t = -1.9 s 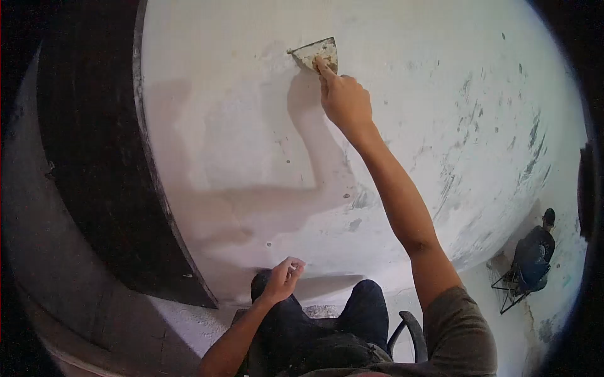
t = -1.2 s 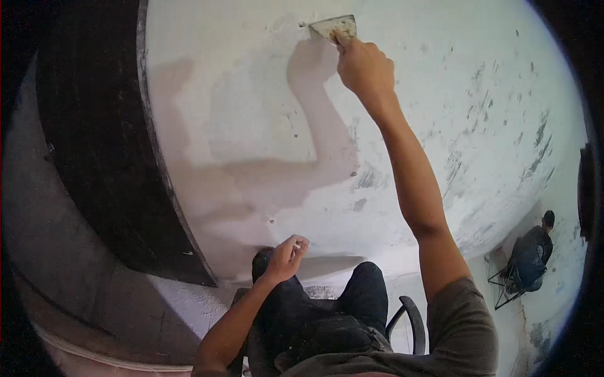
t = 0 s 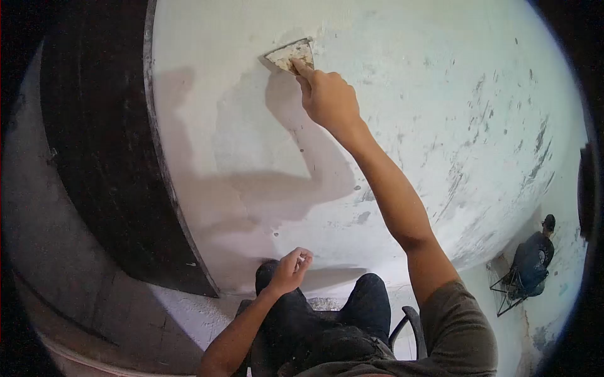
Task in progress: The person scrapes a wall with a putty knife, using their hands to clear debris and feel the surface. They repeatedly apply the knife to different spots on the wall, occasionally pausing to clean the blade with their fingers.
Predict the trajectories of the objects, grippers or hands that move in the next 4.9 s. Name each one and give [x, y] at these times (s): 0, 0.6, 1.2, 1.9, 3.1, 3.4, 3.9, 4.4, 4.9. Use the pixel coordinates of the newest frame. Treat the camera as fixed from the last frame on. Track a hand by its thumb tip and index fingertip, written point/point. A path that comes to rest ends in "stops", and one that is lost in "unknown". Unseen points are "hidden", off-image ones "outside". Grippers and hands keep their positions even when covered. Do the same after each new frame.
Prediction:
putty knife with orange handle: [299, 64] [292, 61] [292, 59] [288, 60] [290, 55] [284, 60] [287, 60] [290, 63] [296, 63]
right hand: [307, 81]/[298, 64] [297, 75]/[292, 59] [294, 74]/[289, 59] [294, 72]/[290, 56] [287, 74]/[288, 57] [287, 79]/[289, 58] [289, 80]/[289, 59] [293, 83]/[291, 62] [302, 84]/[299, 63]

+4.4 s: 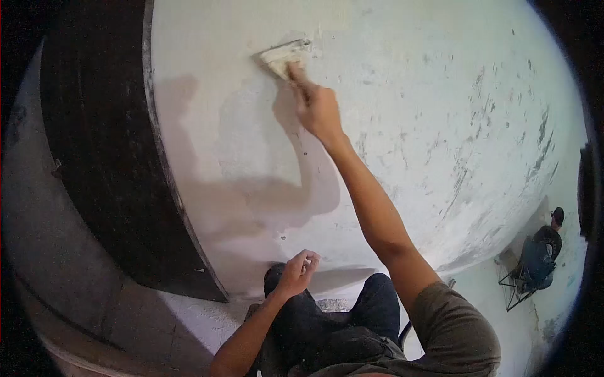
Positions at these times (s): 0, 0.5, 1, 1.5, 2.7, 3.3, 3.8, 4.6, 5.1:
putty knife with orange handle: [292, 66] [297, 66] [316, 58] [307, 56] [297, 66] [307, 60] [292, 74] [313, 58] [311, 202]
right hand: [295, 86]/[292, 65] [304, 87]/[300, 65] [316, 82]/[311, 58] [313, 80]/[306, 52] [318, 81]/[308, 61] [318, 83]/[310, 62] [313, 87]/[302, 66] [318, 87]/[310, 66] [324, 218]/[315, 199]

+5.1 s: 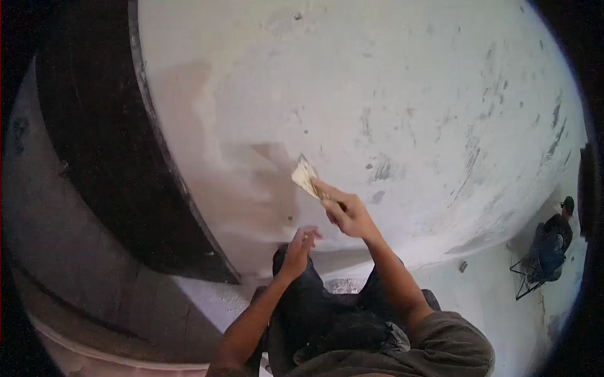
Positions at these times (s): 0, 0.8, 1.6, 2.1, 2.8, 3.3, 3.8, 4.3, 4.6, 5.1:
putty knife with orange handle: [311, 183] [340, 252] [342, 251] [370, 199] [328, 42] [331, 35] [332, 30] [331, 28] [329, 19] [331, 30]
left hand: [317, 234]/[319, 231] [321, 242]/[321, 248] [318, 239]/[318, 242] [316, 235]/[317, 237] stops
right hand: [325, 199]/[316, 180] [346, 263]/[335, 262] [349, 260]/[340, 267] [374, 212]/[385, 187] [324, 67]/[329, 42] [329, 55]/[330, 36] [326, 51]/[331, 36] [328, 49]/[329, 41] [325, 43]/[328, 33] [327, 48]/[329, 38]

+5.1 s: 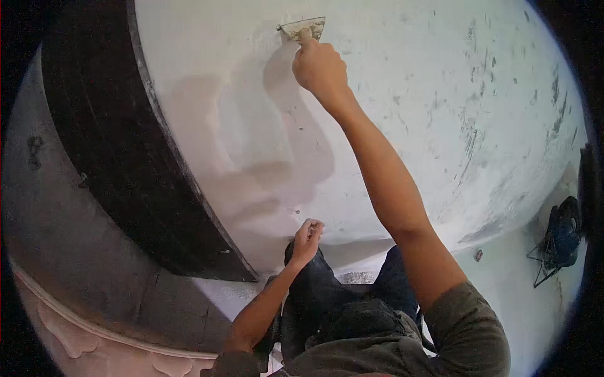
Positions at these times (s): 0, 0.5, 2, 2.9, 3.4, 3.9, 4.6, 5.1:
putty knife with orange handle: [306, 35] [303, 33] [297, 29] [304, 22] [314, 32] [348, 247] [354, 256] [355, 255]
left hand: [322, 225]/[322, 227] [323, 226]/[323, 227] [323, 225]/[323, 227] [322, 225]/[322, 227] [321, 225]/[322, 226] [331, 236]/[331, 242] [342, 254]/[339, 253] [343, 256]/[340, 256]
right hand: [304, 52]/[306, 42] [300, 53]/[301, 44] [297, 48]/[299, 41] [305, 43]/[305, 31] [320, 53]/[312, 29] [352, 261]/[354, 241] [354, 267]/[357, 268] [355, 267]/[361, 269]

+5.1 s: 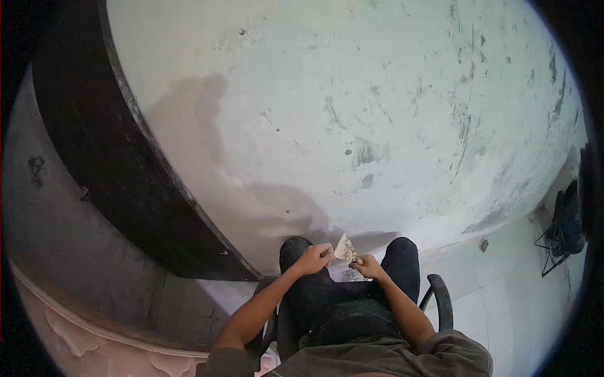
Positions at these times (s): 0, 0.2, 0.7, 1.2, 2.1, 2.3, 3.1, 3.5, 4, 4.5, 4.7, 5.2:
left hand: [333, 256]/[330, 256] [334, 255]/[331, 255] [335, 254]/[331, 257] [335, 254]/[333, 256] [303, 235]/[289, 232] [313, 220]/[333, 226] [278, 221]/[290, 232] [270, 225]/[275, 238] [270, 221]/[247, 227] [270, 217]/[257, 230] [269, 218]/[270, 225] [272, 220]/[272, 233]

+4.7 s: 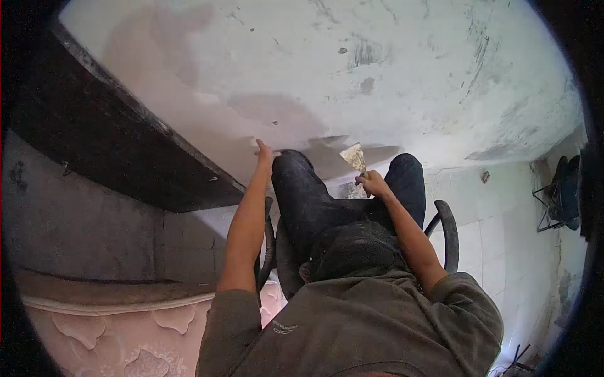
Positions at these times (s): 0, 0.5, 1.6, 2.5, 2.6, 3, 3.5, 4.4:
putty knife with orange handle: [357, 161] [356, 162] [356, 162] [348, 144] [346, 126] outside outside outside
left hand: [256, 136]/[259, 143] [261, 138]/[263, 152] [319, 147]/[332, 157] [302, 142]/[306, 143] [292, 125]/[306, 130] outside outside unknown
right hand: [355, 178]/[358, 183] [356, 178]/[359, 184] [356, 178]/[358, 184] [349, 158]/[354, 162] [349, 142]/[351, 146] outside/[317, 2] outside unknown

